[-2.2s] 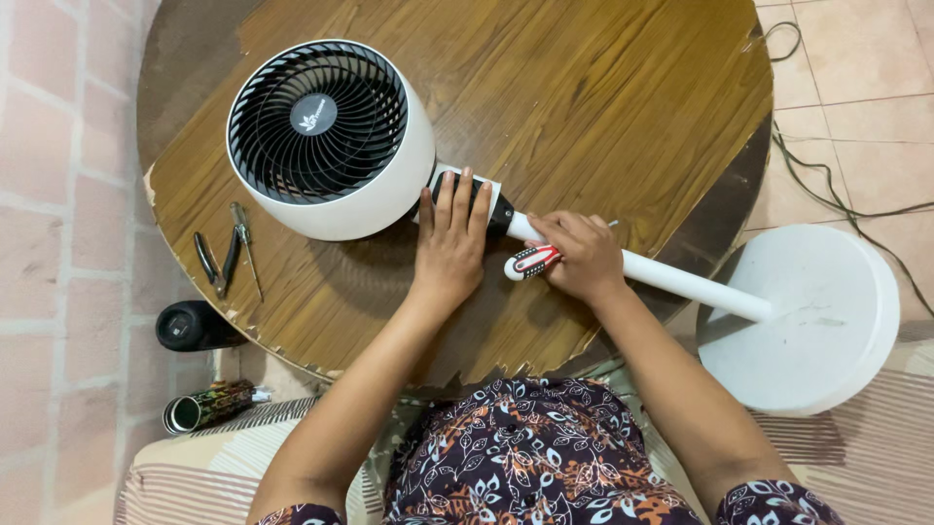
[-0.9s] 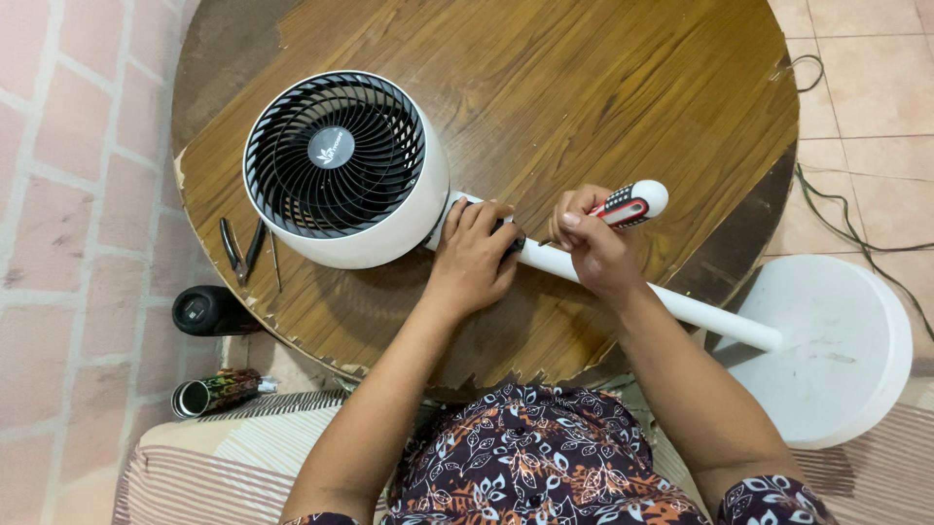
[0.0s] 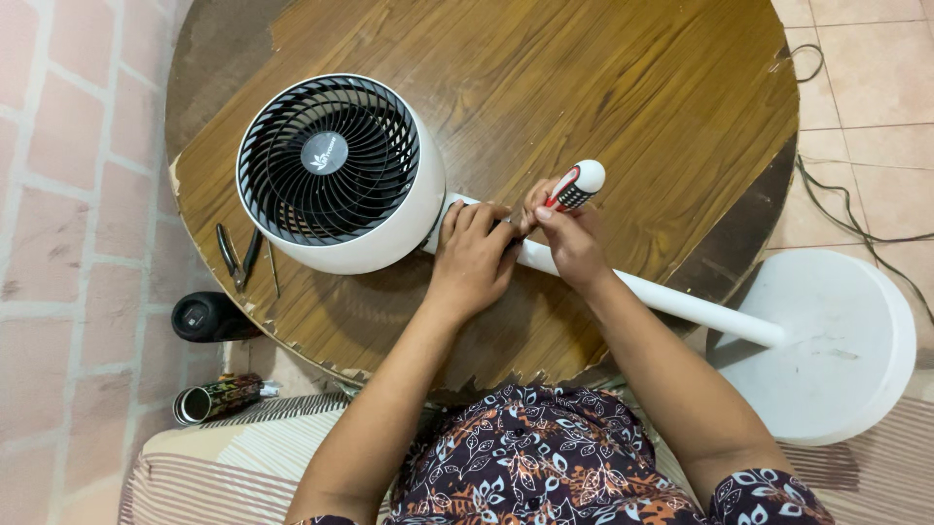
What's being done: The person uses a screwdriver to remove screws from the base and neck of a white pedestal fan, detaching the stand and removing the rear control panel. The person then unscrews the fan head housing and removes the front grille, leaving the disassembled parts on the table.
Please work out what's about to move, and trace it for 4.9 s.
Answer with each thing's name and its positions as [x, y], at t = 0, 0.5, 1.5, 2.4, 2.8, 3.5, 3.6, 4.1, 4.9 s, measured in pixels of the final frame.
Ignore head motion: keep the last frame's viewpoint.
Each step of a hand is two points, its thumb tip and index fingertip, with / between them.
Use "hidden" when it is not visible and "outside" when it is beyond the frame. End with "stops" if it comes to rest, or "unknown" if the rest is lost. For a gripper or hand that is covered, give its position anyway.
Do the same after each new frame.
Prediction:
red, white and black screwdriver: [563, 197] [551, 206] [547, 215] [544, 222] [549, 228] [551, 237] [547, 237] [545, 244] [547, 245]
left hand: [515, 251]/[515, 227] [519, 246]/[516, 229] [514, 251]/[513, 235] [519, 252]/[522, 231] [517, 254]/[514, 240] [514, 253]/[509, 245] stops
right hand: [540, 211]/[541, 209] [519, 228]/[529, 186] [539, 236]/[566, 195] [531, 208]/[573, 211] [578, 232]/[555, 195] [555, 207]/[592, 224] [542, 222]/[577, 219] [556, 257]/[534, 234] [549, 258]/[558, 235]

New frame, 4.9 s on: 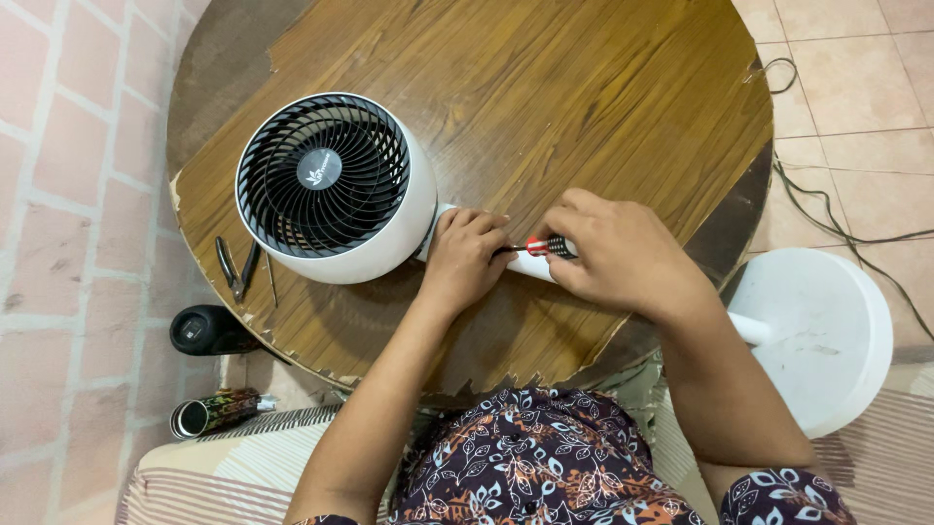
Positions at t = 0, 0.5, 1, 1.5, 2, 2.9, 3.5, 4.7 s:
right hand: [547, 259]/[554, 237] [547, 260]/[538, 211] [551, 248]/[555, 218] [516, 261]/[537, 201] [537, 250]/[553, 231] [542, 250]/[545, 218] [520, 222]/[553, 181] [552, 240]/[558, 219]

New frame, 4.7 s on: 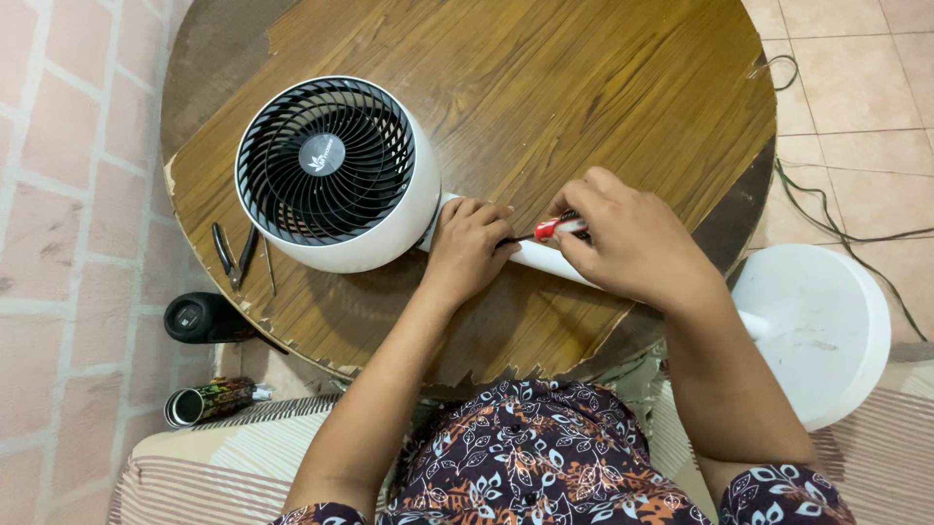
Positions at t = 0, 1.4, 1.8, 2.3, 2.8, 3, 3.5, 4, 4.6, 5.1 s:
right hand: [558, 235]/[565, 214] [536, 249]/[544, 202] [558, 241]/[570, 222] [530, 263]/[554, 204] [580, 260]/[562, 233] [571, 259]/[547, 215] [563, 241]/[565, 211] [544, 259]/[540, 201] [578, 258]/[550, 226] [555, 219]/[597, 223]

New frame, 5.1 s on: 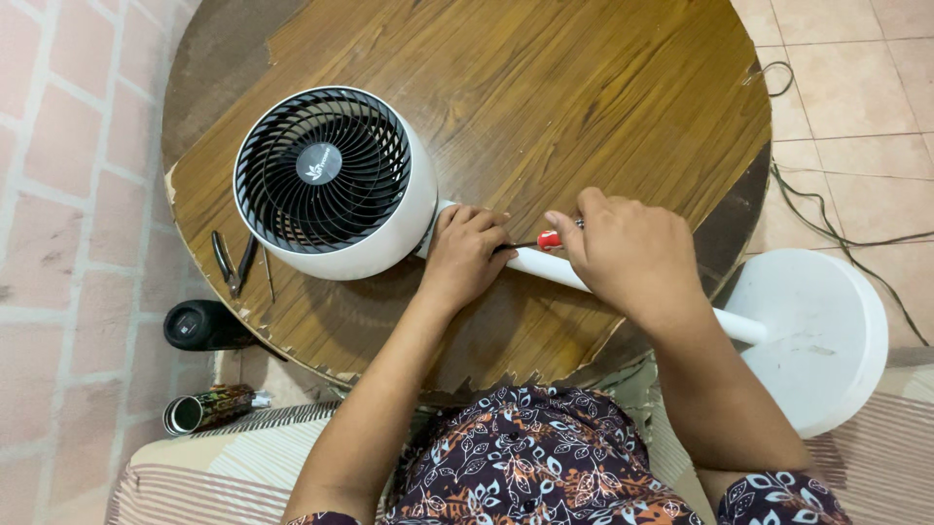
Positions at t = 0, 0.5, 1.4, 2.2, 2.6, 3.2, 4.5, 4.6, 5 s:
right hand: [554, 222]/[596, 225] [566, 252]/[534, 222] [569, 250]/[530, 229] [579, 256]/[538, 237] [550, 234]/[576, 219] [555, 255]/[539, 226] [552, 237]/[594, 233] [557, 238]/[573, 222] [556, 259]/[553, 233]

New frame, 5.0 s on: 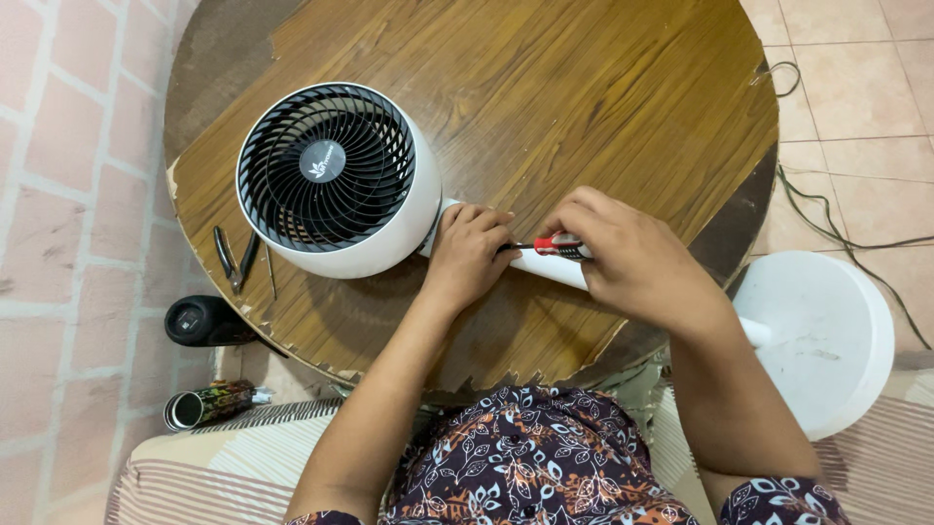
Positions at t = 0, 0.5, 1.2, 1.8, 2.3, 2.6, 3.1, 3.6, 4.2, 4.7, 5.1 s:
red, white and black screwdriver: [550, 245] [556, 240] [556, 243] [561, 251] [561, 250] [561, 251] [563, 253] [564, 254] [564, 252] [593, 220] [604, 192]
right hand: [558, 260]/[555, 234] [561, 246]/[572, 217] [563, 239]/[587, 231] [588, 273]/[573, 242] [585, 272]/[579, 230] [587, 277]/[575, 239] [583, 273]/[586, 250] [580, 256]/[593, 255] [595, 261]/[581, 252] [609, 242]/[611, 216] [605, 211]/[615, 197]

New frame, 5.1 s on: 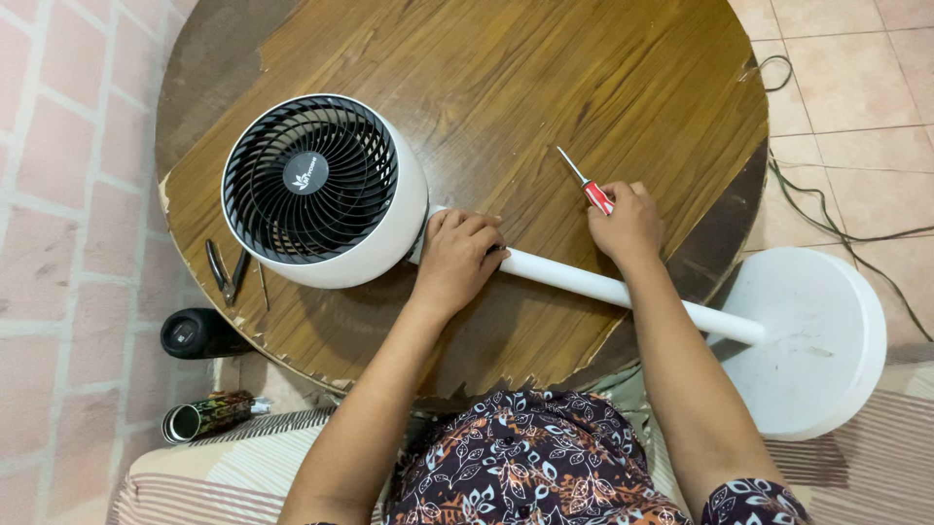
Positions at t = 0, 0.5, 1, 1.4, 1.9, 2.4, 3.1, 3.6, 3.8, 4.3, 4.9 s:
white pedestal fan: [419, 222] [420, 221] [420, 219] [452, 166] [462, 165] [464, 174] [468, 166] stops
small metal screw: hidden hidden hidden [505, 252] [475, 260] [391, 277] [335, 248] [298, 229] stops
left hand: [504, 256]/[497, 245] [506, 257]/[498, 249] [502, 247]/[492, 235] [505, 261]/[496, 250] [474, 268]/[475, 256] [392, 288]/[388, 277] [309, 248]/[304, 240] [307, 237]/[298, 230] [313, 243]/[303, 234] [447, 262]/[438, 236] [521, 271]/[504, 210]
right hand: [594, 210]/[604, 195] [564, 220]/[586, 196] [513, 276]/[531, 252] [530, 236]/[551, 218] [532, 230]/[556, 204] [519, 231]/[535, 204] [358, 280]/[357, 264] [357, 276]/[354, 263] [369, 278]/[365, 269] [519, 230]/[526, 214] [520, 226]/[542, 181]

